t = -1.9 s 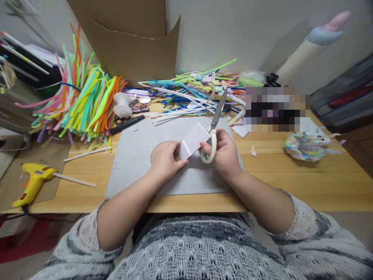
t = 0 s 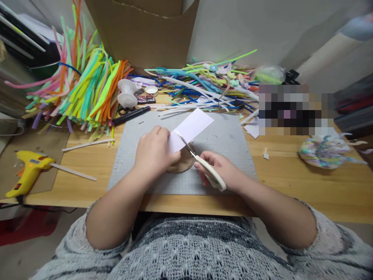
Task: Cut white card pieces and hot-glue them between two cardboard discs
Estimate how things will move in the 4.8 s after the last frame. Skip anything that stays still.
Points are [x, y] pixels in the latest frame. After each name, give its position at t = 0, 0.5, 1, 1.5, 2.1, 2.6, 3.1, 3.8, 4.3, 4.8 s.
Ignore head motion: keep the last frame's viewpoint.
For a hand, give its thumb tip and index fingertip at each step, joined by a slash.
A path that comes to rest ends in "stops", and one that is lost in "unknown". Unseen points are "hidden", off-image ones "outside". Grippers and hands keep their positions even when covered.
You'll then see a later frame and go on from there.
white-handled scissors: [196, 157] [195, 157] [196, 157] [194, 158] [213, 132] [215, 132] [218, 133] [207, 135] [198, 134] [210, 131]
stack of white card squares: [177, 141] [175, 143] [180, 146] [177, 148] [189, 140] [197, 136] [192, 128] [175, 141] [178, 135] [192, 142]
left hand: [175, 150]/[169, 140] [175, 151]/[168, 142] [184, 154]/[174, 146] [178, 158]/[172, 148] [191, 147]/[181, 140] [195, 148]/[187, 138] [194, 140]/[185, 134] [182, 143]/[177, 141] [187, 141]/[177, 132] [197, 152]/[191, 139]
right hand: [191, 166]/[202, 167] [189, 169]/[202, 167] [188, 166]/[201, 166] [186, 167]/[199, 167] [207, 134]/[212, 140] [210, 134]/[211, 139] [210, 133]/[212, 141] [201, 142]/[205, 142] [195, 141]/[203, 140] [204, 140]/[211, 134]

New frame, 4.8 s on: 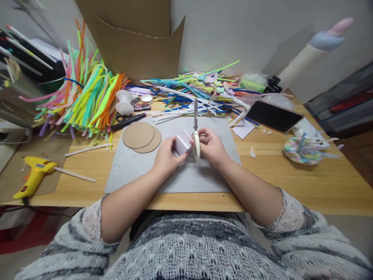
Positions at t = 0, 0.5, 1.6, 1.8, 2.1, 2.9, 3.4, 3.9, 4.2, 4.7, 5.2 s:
white-handled scissors: [196, 133] [194, 134] [192, 136] [193, 135] [194, 135] [196, 135] [200, 155] [198, 158] [200, 161] [198, 159] [198, 157]
stack of white card squares: [182, 144] [182, 145] [181, 145] [181, 145] [181, 145] [181, 145] [174, 141] stops
left hand: [187, 153]/[181, 142] [187, 155]/[180, 142] [187, 154]/[181, 143] [186, 155]/[181, 144] [186, 155]/[180, 144] [186, 156]/[180, 145] [180, 149]/[172, 141] stops
right hand: [189, 142]/[198, 136] [187, 145]/[196, 139] [185, 146]/[194, 140] [185, 146]/[195, 139] [185, 145]/[195, 139] [190, 142]/[199, 138] [198, 164]/[207, 163] [195, 165]/[205, 168] [197, 169]/[209, 175] [197, 166]/[208, 171] [197, 164]/[207, 169]

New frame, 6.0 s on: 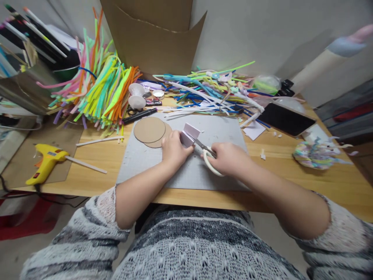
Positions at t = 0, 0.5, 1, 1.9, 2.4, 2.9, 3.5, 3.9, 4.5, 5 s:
white-handled scissors: [205, 149] [205, 148] [201, 146] [239, 122] [241, 121] [240, 122] [228, 130] stops
stack of white card squares: [186, 138] [187, 139] [187, 139] [191, 125] [207, 117] [203, 119] [193, 155] [218, 157] [212, 156] [212, 156]
small white card offcut: hidden hidden hidden [205, 115] hidden hidden [186, 153] [192, 153] [199, 153] [214, 155]
left hand: [191, 145]/[183, 138] [192, 146]/[184, 138] [192, 146]/[184, 138] [196, 133]/[188, 125] [199, 122]/[208, 117] [201, 130]/[203, 120] [184, 159]/[185, 149] [214, 165]/[212, 154] [205, 161]/[202, 149] [220, 162]/[219, 148]
right hand: [202, 155]/[212, 158] [203, 154]/[212, 159] [199, 150]/[207, 154] [229, 125]/[230, 133] [233, 123]/[232, 130] [232, 124]/[232, 131] [229, 135]/[231, 138] stops

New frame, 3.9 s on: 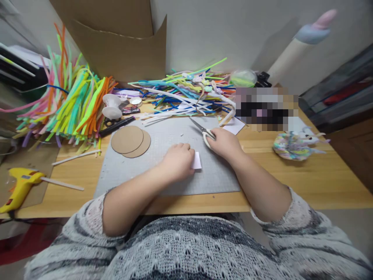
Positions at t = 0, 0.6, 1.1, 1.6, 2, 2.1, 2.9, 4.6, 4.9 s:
small white card offcut: [169, 160] [177, 159] [193, 159] [173, 137] stops
left hand: [192, 170]/[191, 158] [180, 168]/[178, 155] [196, 166]/[195, 152] [179, 124]/[180, 119] [179, 112]/[186, 110] [176, 107]/[182, 107] [138, 90]/[138, 87] [135, 96]/[134, 93] [139, 98]/[137, 91]

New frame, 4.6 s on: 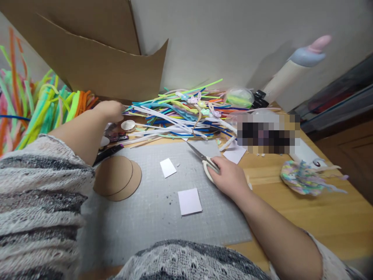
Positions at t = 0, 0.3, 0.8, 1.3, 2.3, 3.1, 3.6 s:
long white card strip: hidden hidden hidden hidden hidden [134, 87] [135, 74]
left hand: [123, 120]/[122, 115] [127, 122]/[126, 114] [140, 109]/[124, 101] unknown

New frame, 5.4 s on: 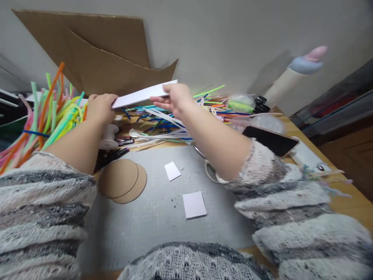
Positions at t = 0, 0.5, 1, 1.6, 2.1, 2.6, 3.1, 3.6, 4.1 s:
stack of white card squares: [194, 205] [194, 205] [194, 205] [194, 205] [190, 206] [181, 207] [181, 203] stops
long white card strip: [143, 94] [263, 79] [345, 178] outside outside outside [283, 132] [248, 125] [265, 130]
left hand: [115, 109]/[120, 100] [119, 108]/[122, 95] [131, 140]/[138, 127] [180, 199]/[176, 174] [199, 225]/[195, 202] [187, 227]/[185, 196] [186, 220]/[184, 194] [187, 219]/[181, 202] [187, 219]/[182, 203]

